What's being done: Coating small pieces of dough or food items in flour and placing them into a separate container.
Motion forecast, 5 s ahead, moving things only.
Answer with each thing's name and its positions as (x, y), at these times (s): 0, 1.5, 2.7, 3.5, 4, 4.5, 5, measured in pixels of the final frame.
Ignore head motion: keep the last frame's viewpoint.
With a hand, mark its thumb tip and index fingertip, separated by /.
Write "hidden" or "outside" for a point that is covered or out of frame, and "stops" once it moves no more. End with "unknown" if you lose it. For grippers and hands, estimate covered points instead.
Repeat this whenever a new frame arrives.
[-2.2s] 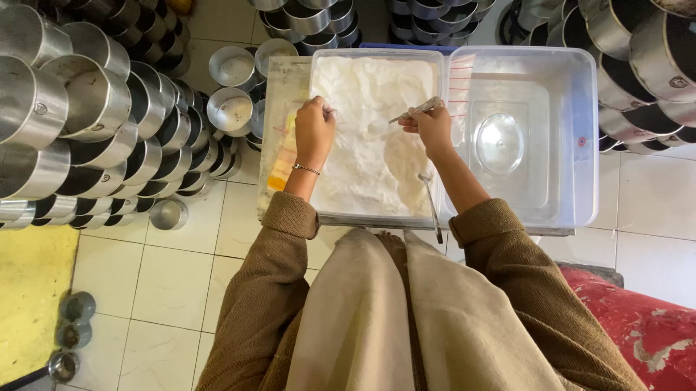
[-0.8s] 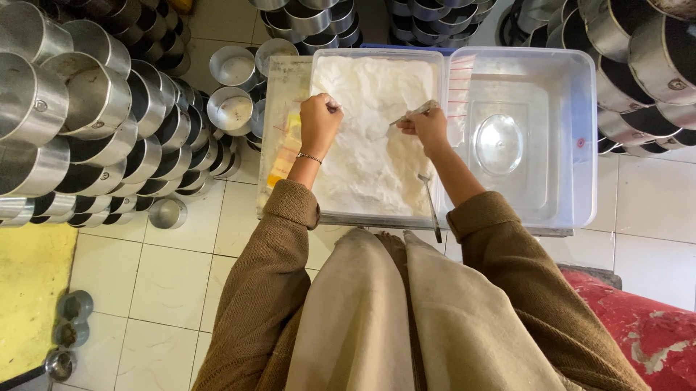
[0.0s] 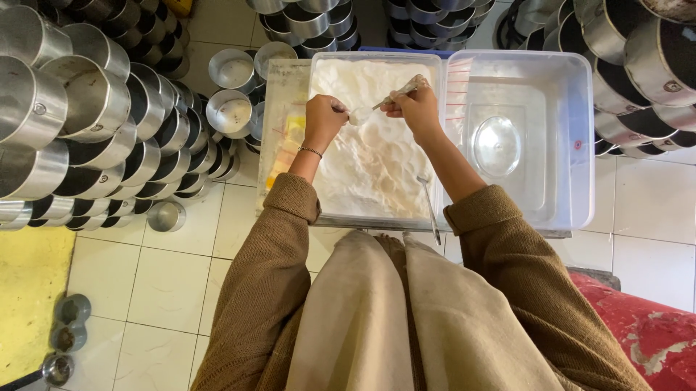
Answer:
flour-coated metal spoon: (386, 100) (356, 84) (386, 63) (404, 116) (401, 112) (393, 84) (379, 81)
small clear zip bag: (347, 114) (348, 108) (336, 101) (332, 105) (330, 105) (340, 106) (342, 108)
left hand: (347, 113)/(346, 112) (346, 100)/(347, 102) (339, 99)/(339, 94) (335, 99)/(334, 98) (333, 98)/(331, 97) (344, 100)/(342, 100) (342, 100)/(341, 104)
right hand: (395, 91)/(403, 90) (355, 86)/(358, 68) (390, 56)/(396, 52) (407, 109)/(412, 110) (411, 102)/(419, 103) (405, 70)/(409, 69) (387, 67)/(397, 64)

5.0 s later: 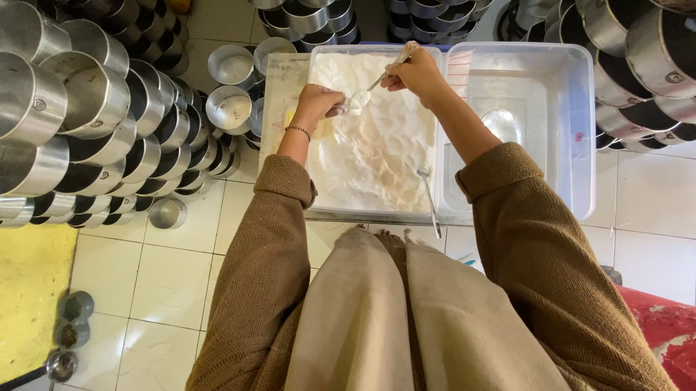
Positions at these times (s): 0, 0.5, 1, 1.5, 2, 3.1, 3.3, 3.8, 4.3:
flour-coated metal spoon: (381, 78) (375, 76) (357, 76) (352, 77) (373, 58) (388, 131) stops
small clear zip bag: (344, 105) (346, 106) (348, 104) (348, 99) (348, 98) (358, 98) (356, 98) (357, 91) (360, 85)
left hand: (343, 97)/(343, 101) (342, 96)/(341, 101) (345, 98)/(344, 105) (343, 93)/(345, 98) (340, 96)/(343, 96) (352, 92)/(354, 93) (350, 91)/(351, 89) (347, 89)/(347, 78) (347, 84)/(349, 73)
right hand: (388, 64)/(398, 61) (382, 61)/(393, 59) (359, 64)/(363, 46) (350, 83)/(352, 63) (374, 59)/(376, 57) (372, 92)/(370, 90) (373, 83)/(370, 81) (363, 97)/(361, 94) (378, 82)/(370, 77)

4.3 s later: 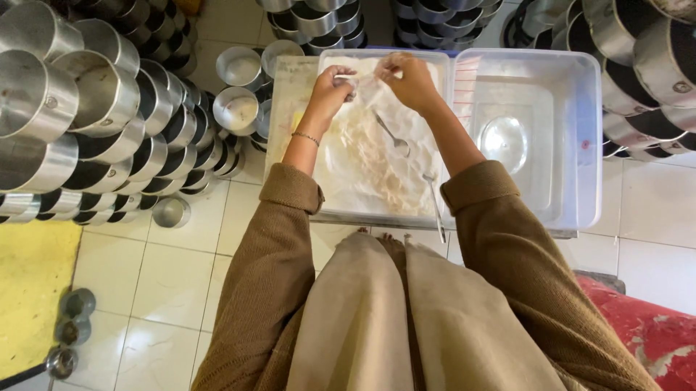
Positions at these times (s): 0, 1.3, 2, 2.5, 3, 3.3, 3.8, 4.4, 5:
small clear zip bag: (365, 85) (368, 83) (373, 85) (378, 87) (385, 89) (380, 95) (380, 92) stops
left hand: (352, 84)/(354, 73) (361, 78)/(363, 79) (362, 89)/(363, 69) (368, 93)/(371, 89) (358, 88)/(366, 74) (360, 96)/(366, 78) (363, 84)/(372, 81) (373, 83)/(375, 82) (370, 78)/(373, 73)
right hand: (383, 82)/(376, 77) (382, 70)/(380, 68) (382, 80)/(382, 77) (387, 75)/(388, 73) (388, 88)/(396, 88) (389, 93)/(394, 92) (388, 91)/(391, 82) (389, 79)/(389, 78) (385, 77)/(387, 74)

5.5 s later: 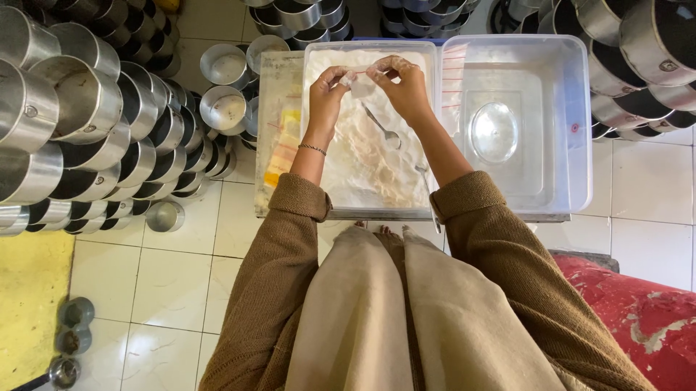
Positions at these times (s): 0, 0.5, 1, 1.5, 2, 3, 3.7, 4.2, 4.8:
small clear zip bag: (361, 84) (361, 88) (401, 85) (461, 122) (448, 130) stops
small clear zip bag: hidden hidden hidden hidden hidden (267, 116) (336, 113) (341, 110) (340, 107)
left hand: (352, 74)/(353, 73) (357, 80)/(358, 78) (349, 86)/(351, 75) (257, 129)/(257, 114) (270, 135)/(268, 123) (269, 112)/(268, 106) (338, 109)/(334, 107) (341, 108)/(341, 96) (342, 102)/(344, 93)
right hand: (370, 70)/(374, 70) (367, 83)/(369, 81) (404, 79)/(403, 81) (467, 112)/(467, 115) (457, 124)/(455, 120) (474, 122)/(481, 108) (344, 120)/(347, 106) (349, 113)/(351, 97) (349, 112)/(350, 96)

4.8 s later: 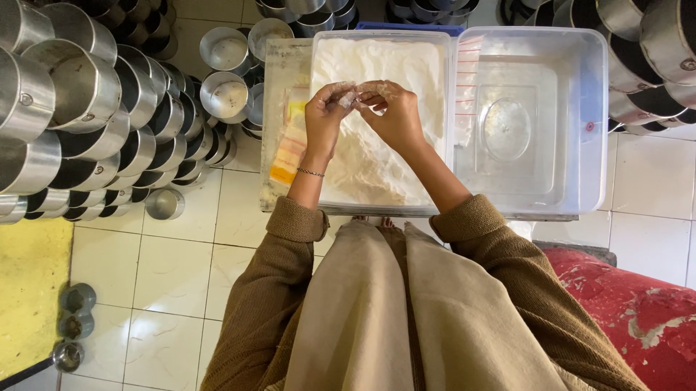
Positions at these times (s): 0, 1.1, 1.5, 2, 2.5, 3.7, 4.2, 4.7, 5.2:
flour-coated metal spoon: hidden hidden hidden hidden hidden (396, 89) (392, 103) (395, 101) (386, 92)
small clear zip bag: (349, 100) (353, 102) (356, 105) (358, 110) (353, 108) (313, 95) (321, 99) (325, 100) (337, 99)
left hand: (350, 94)/(353, 86) (354, 98)/(353, 93) (356, 104)/(351, 99) (359, 108)/(353, 104) (360, 107)/(348, 101) (316, 96)/(317, 89) (323, 99)/(318, 96) (326, 99)/(320, 99) (333, 97)/(329, 100)
right hand: (358, 105)/(360, 89) (362, 105)/(364, 83) (363, 109)/(365, 85) (369, 105)/(386, 95) (373, 98)/(387, 94) (397, 82)/(404, 82) (394, 97)/(400, 95) (404, 93)/(409, 90) (399, 81)/(404, 80)

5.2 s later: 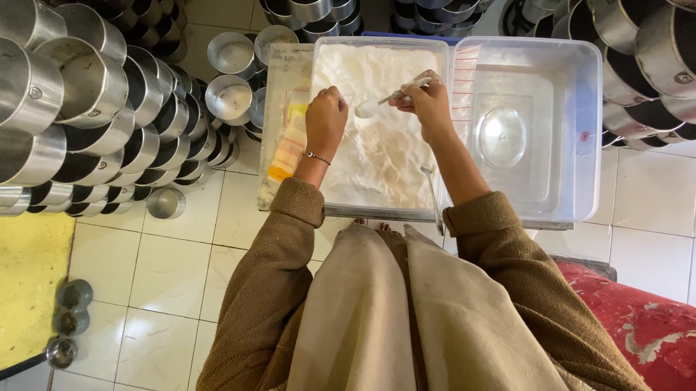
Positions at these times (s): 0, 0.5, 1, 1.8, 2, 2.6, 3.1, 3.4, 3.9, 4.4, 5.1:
flour-coated metal spoon: (394, 96) (382, 89) (379, 89) (366, 79) (362, 75) (371, 64) (398, 50) (397, 96) (394, 108) (393, 107) (398, 100)
small clear zip bag: (345, 101) (346, 101) (349, 101) (353, 94) (349, 88) (343, 79) (344, 90) (332, 85) (329, 98) stops
left hand: (341, 100)/(337, 102) (343, 103)/(339, 100) (346, 104)/(339, 99) (354, 94)/(348, 93) (350, 88)/(345, 90) (345, 76)/(338, 76) (347, 94)/(341, 94) (334, 88)/(326, 79) (323, 93)/(324, 80) (330, 94)/(324, 90) (326, 94)/(324, 92)
right hand: (406, 85)/(412, 84) (397, 80)/(403, 80) (391, 80)/(398, 80) (366, 79)/(372, 60) (362, 75)/(367, 54) (372, 64)/(380, 57) (404, 42)/(414, 39) (401, 79)/(408, 84) (399, 102)/(406, 102) (399, 99)/(406, 98) (411, 90)/(417, 89)

